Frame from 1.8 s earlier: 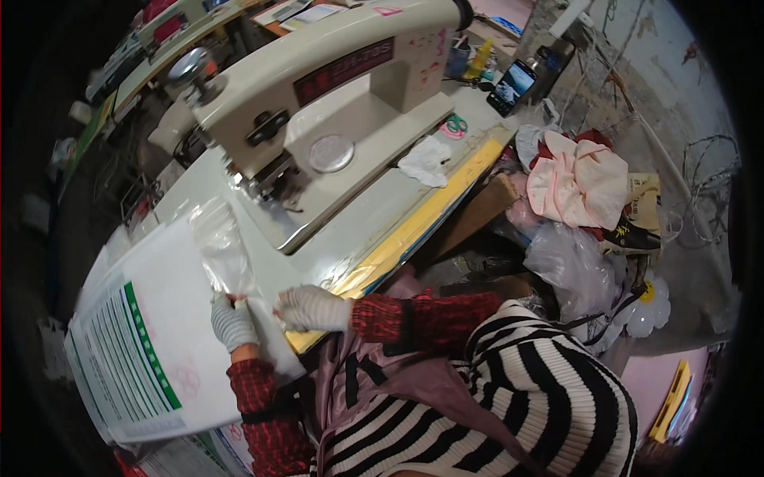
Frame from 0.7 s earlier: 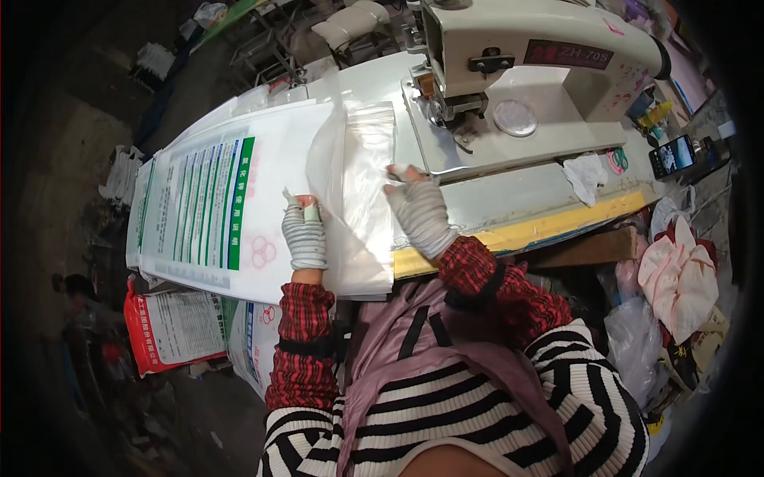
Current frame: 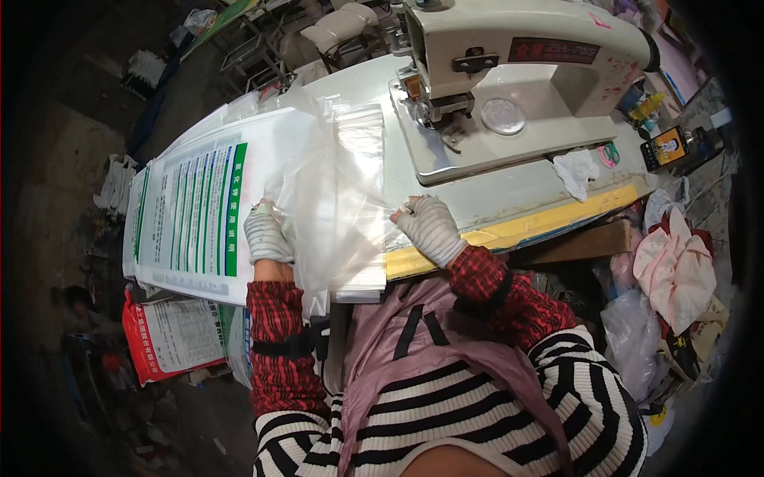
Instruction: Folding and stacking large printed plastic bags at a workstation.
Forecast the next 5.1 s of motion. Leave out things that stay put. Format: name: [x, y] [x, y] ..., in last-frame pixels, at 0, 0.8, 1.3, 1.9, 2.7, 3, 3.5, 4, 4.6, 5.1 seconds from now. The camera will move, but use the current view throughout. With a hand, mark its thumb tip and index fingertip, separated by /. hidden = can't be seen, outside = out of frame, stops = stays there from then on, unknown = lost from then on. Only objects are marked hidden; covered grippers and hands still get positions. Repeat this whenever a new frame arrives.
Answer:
white printed plastic bag with clear liner: [236, 207] [257, 240] [249, 246] [229, 278] [242, 281] [238, 285] [263, 263] [338, 204] [326, 150] [336, 152]
left hand: [271, 205]/[275, 210] [250, 313]/[247, 314] [242, 328]/[242, 324] [246, 378]/[230, 359] [222, 377]/[214, 360] [205, 374]/[201, 367] [132, 303]/[140, 296] [423, 114]/[420, 117] [348, 195]/[351, 182] [416, 269]/[425, 243]
right hand: [394, 219]/[403, 210] [387, 187]/[394, 178] [345, 266]/[342, 264] [314, 213]/[311, 214] [374, 264]/[376, 264] [391, 273]/[384, 275] [411, 285]/[403, 277] [514, 314]/[518, 275] [441, 171]/[437, 162] [439, 189]/[431, 164]

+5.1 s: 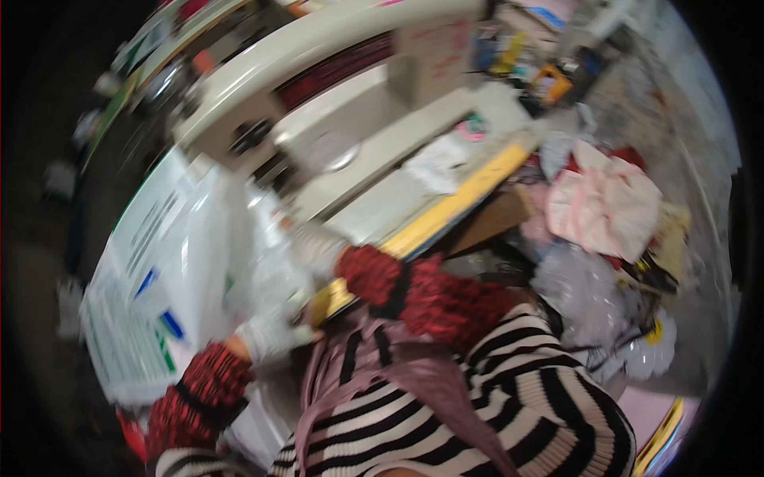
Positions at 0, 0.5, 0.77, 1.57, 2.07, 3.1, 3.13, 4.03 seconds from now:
white printed plastic bag with clear liner: [191, 268] [192, 264] [187, 255] [163, 229] [171, 219] [193, 285] [193, 293] [193, 281]
left hand: [302, 335]/[301, 308] [305, 328]/[304, 319] [278, 325]/[285, 315] [258, 248]/[243, 232] [247, 251]/[240, 224] [328, 348]/[327, 345] [355, 362]/[353, 360] [346, 353]/[343, 329]
right hand: [293, 252]/[279, 231] [287, 261]/[275, 240] [297, 269]/[291, 230] [294, 256]/[277, 224] [278, 223]/[281, 230] [290, 241]/[288, 214] [289, 243]/[288, 214] [312, 279]/[310, 247]

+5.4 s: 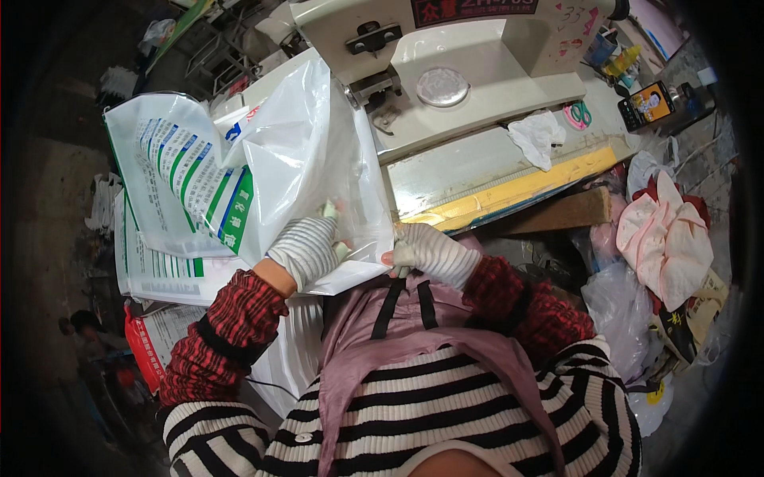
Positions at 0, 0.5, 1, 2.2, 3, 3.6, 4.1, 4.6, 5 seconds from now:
white printed plastic bag with clear liner: [245, 185] [239, 178] [240, 170] [239, 172] [252, 185] [257, 180] [220, 166] [192, 174] [208, 182]
left hand: [340, 234]/[332, 220] [358, 241]/[324, 242] [332, 144]/[323, 137] [338, 183]/[334, 147] [382, 204]/[375, 197] [405, 287]/[393, 279] [378, 212]/[375, 209] [364, 176]/[365, 153] [334, 285]/[332, 241]
right hand: [384, 255]/[385, 260] [356, 160]/[349, 148] [374, 233]/[372, 213] [388, 249]/[378, 239] [394, 250]/[390, 229] [382, 215]/[394, 205] [363, 178]/[381, 185] [303, 177]/[315, 125] [311, 197]/[315, 178]

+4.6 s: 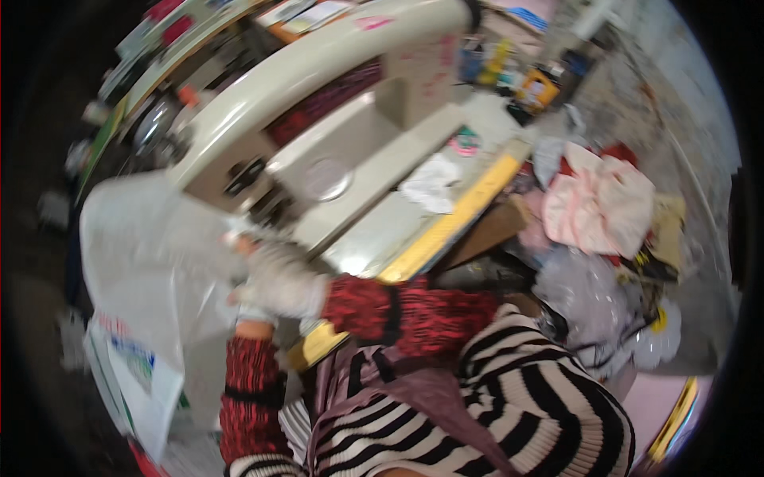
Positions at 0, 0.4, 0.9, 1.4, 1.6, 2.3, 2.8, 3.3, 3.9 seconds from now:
white printed plastic bag with clear liner: [149, 316] [164, 323] [159, 337] [168, 336] [177, 348] [186, 352] [182, 347] [186, 357] [202, 363]
left hand: [299, 275]/[293, 252] [305, 385]/[289, 347] [169, 388]/[163, 385] [221, 400]/[208, 391] [208, 409]/[214, 396] [258, 433]/[266, 412] [281, 431]/[280, 421] [278, 447]/[279, 435] [279, 462]/[283, 456]
right hand: [244, 299]/[239, 247] [256, 320]/[253, 303] [259, 400]/[254, 394] [278, 426]/[274, 421] [293, 442]/[293, 437] [293, 372]/[280, 335] [256, 351]/[237, 329] [282, 300]/[271, 295] [289, 310]/[291, 290]

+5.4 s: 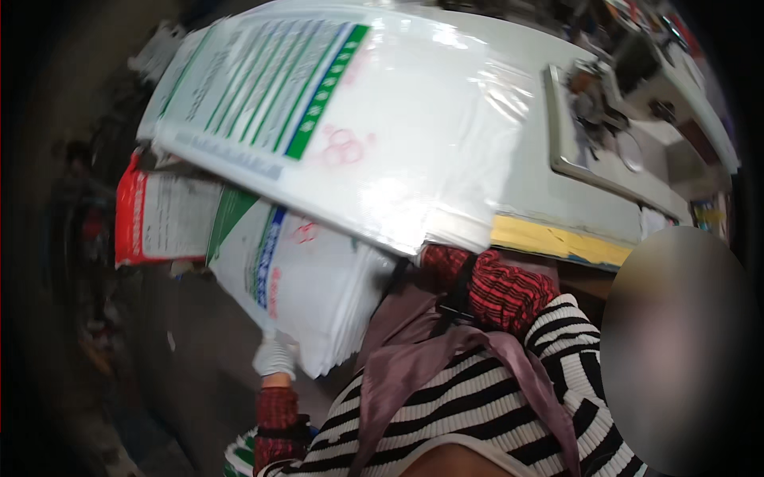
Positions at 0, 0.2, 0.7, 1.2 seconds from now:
left hand: [290, 339]/[274, 338] [342, 199]/[332, 188] [474, 143]/[466, 141] [421, 106]/[427, 112]
right hand: [434, 275]/[425, 273] [407, 260]/[400, 263] [508, 172]/[504, 163] [497, 136]/[494, 146]

